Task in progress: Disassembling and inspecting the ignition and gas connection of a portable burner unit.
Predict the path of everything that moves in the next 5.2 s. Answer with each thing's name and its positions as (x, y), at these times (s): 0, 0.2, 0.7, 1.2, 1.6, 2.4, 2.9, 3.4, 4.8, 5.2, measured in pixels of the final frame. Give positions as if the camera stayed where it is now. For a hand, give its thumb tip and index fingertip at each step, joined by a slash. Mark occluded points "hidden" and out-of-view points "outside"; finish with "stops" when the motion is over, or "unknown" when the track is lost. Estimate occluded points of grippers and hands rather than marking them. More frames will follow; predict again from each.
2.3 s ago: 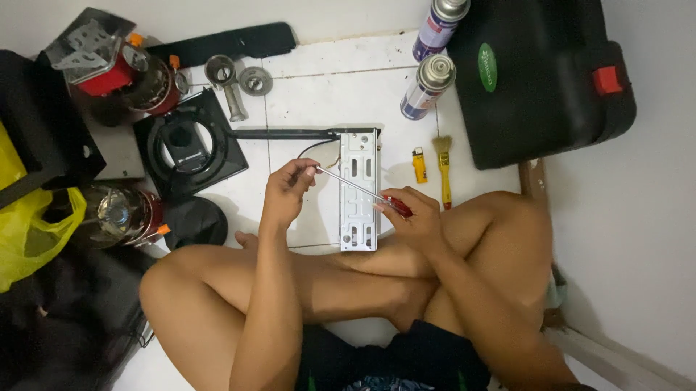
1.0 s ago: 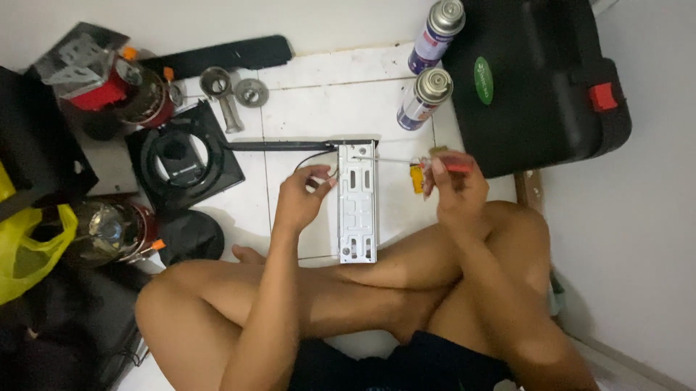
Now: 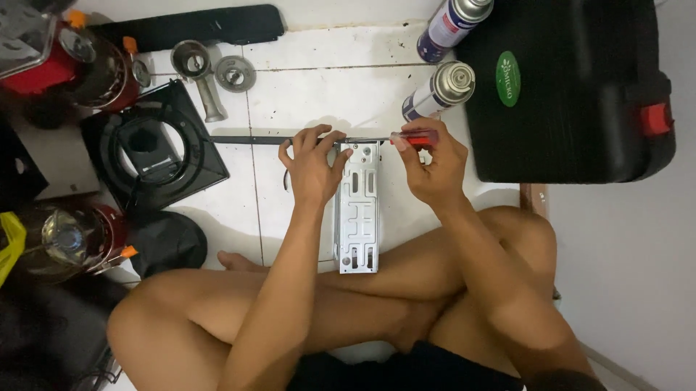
red-handled screwdriver: (391, 139) (391, 140) (389, 141) (387, 142) (387, 143) (381, 146) (376, 142) (397, 129) (389, 137) (389, 137)
right hand: (397, 137)/(405, 131) (397, 137)/(404, 131) (395, 138)/(402, 132) (390, 142)/(396, 136) (387, 144)/(394, 137) (379, 146)/(384, 138) (376, 145)/(377, 133) (395, 130)/(396, 119) (393, 137)/(394, 129) (393, 137)/(393, 130)

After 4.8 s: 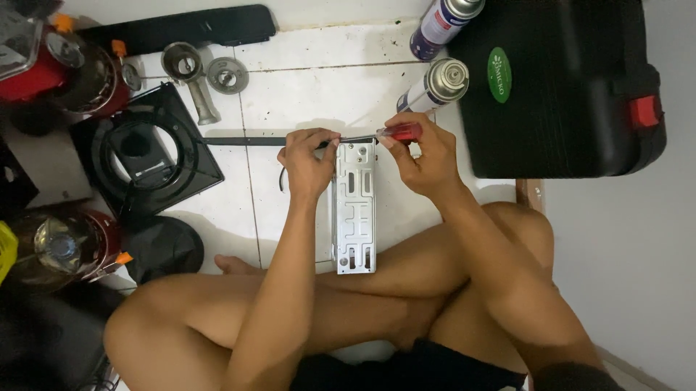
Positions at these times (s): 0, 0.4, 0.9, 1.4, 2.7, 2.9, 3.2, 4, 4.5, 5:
red-handled screwdriver: (383, 134) (382, 134) (386, 133) (387, 134) (355, 141) (353, 142) (350, 143) (345, 144) (349, 142) (340, 143)
right hand: (387, 134)/(387, 125) (387, 134)/(386, 127) (390, 132)/(390, 124) (387, 132)/(392, 124) (354, 139)/(361, 130) (354, 125)/(364, 139) (358, 127)/(354, 112) (360, 133)/(364, 107) (369, 137)/(379, 144) (374, 128)/(373, 135)

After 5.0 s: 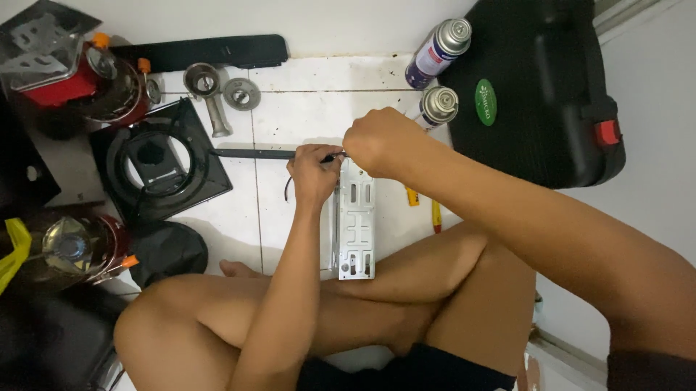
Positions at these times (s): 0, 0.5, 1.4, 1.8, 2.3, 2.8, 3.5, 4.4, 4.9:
left hand: (340, 158)/(342, 151) (338, 158)/(342, 152) (339, 157)/(331, 150) (345, 163)/(336, 167) (343, 160)/(336, 165) (345, 159)/(338, 165) (345, 160)/(337, 165) (347, 166)/(336, 164) (367, 173)/(346, 148)
right hand: (374, 140)/(373, 146) (382, 139)/(368, 134) (372, 140)/(369, 145) (366, 146)/(369, 128) (376, 138)/(374, 145) (373, 137)/(363, 140) (369, 140)/(369, 143) (367, 148)/(360, 138) (363, 145)/(368, 153)

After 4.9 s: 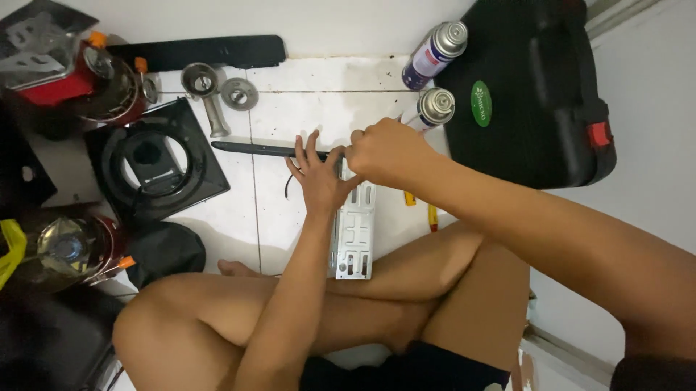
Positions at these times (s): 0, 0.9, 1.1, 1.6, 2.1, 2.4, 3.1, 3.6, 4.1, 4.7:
red-handled screwdriver: hidden (358, 152) (356, 154) (350, 158) (351, 158) (398, 151) (394, 159) (394, 160) (393, 158) (374, 157)
left hand: (365, 175)/(345, 151) (369, 178)/(348, 154) (369, 175)/(346, 152) (367, 177)/(347, 152) (367, 176)/(347, 152) (369, 176)/(352, 154) (372, 174)/(362, 156) stops
right hand: (363, 147)/(369, 155) (379, 143)/(373, 137) (371, 157)/(363, 150) (369, 155)/(367, 150) (368, 146)/(371, 158) (395, 156)/(393, 149) (408, 163)/(405, 137) (408, 165)/(404, 139) (408, 164)/(403, 137) (392, 145)/(396, 148)

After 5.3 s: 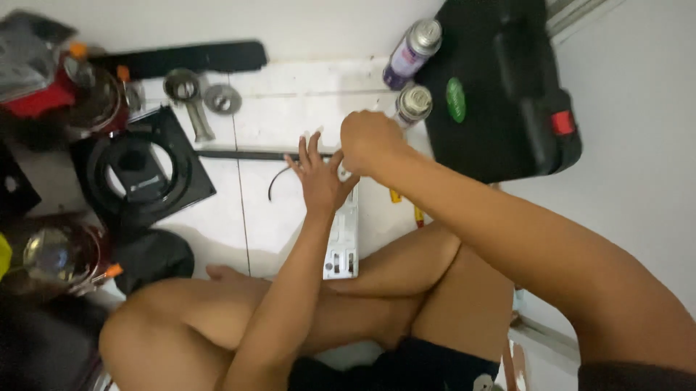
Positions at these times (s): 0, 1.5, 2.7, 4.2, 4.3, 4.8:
right hand: (357, 151)/(361, 150) (361, 128)/(368, 131) (359, 154)/(357, 154) (363, 141)/(365, 147) (357, 142)/(358, 151) (369, 146)/(370, 157)

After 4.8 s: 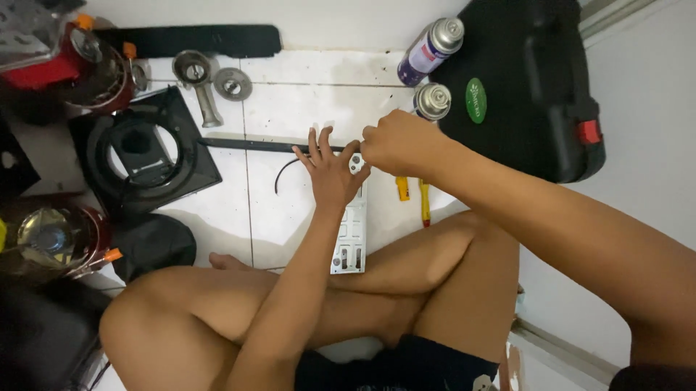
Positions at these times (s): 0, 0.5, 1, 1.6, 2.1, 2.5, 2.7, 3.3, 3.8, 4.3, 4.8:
red-handled screwdriver: hidden (368, 147) (368, 148) (365, 141) (362, 140) (362, 142) (361, 142) (359, 136) (347, 144) (343, 142) (340, 145)
left hand: (370, 162)/(357, 146) (368, 164)/(358, 147) (367, 163)/(356, 147) (358, 160)/(340, 141) (359, 160)/(336, 142) stops
right hand: (389, 139)/(389, 151) (381, 141)/(386, 138) (388, 130)/(391, 137) (382, 134)/(389, 136) (375, 138)/(376, 131) (375, 141)/(375, 133) (375, 139)/(375, 133) (371, 119)/(384, 119) (368, 140)/(366, 132) (363, 129)/(363, 134) (365, 129)/(363, 136)

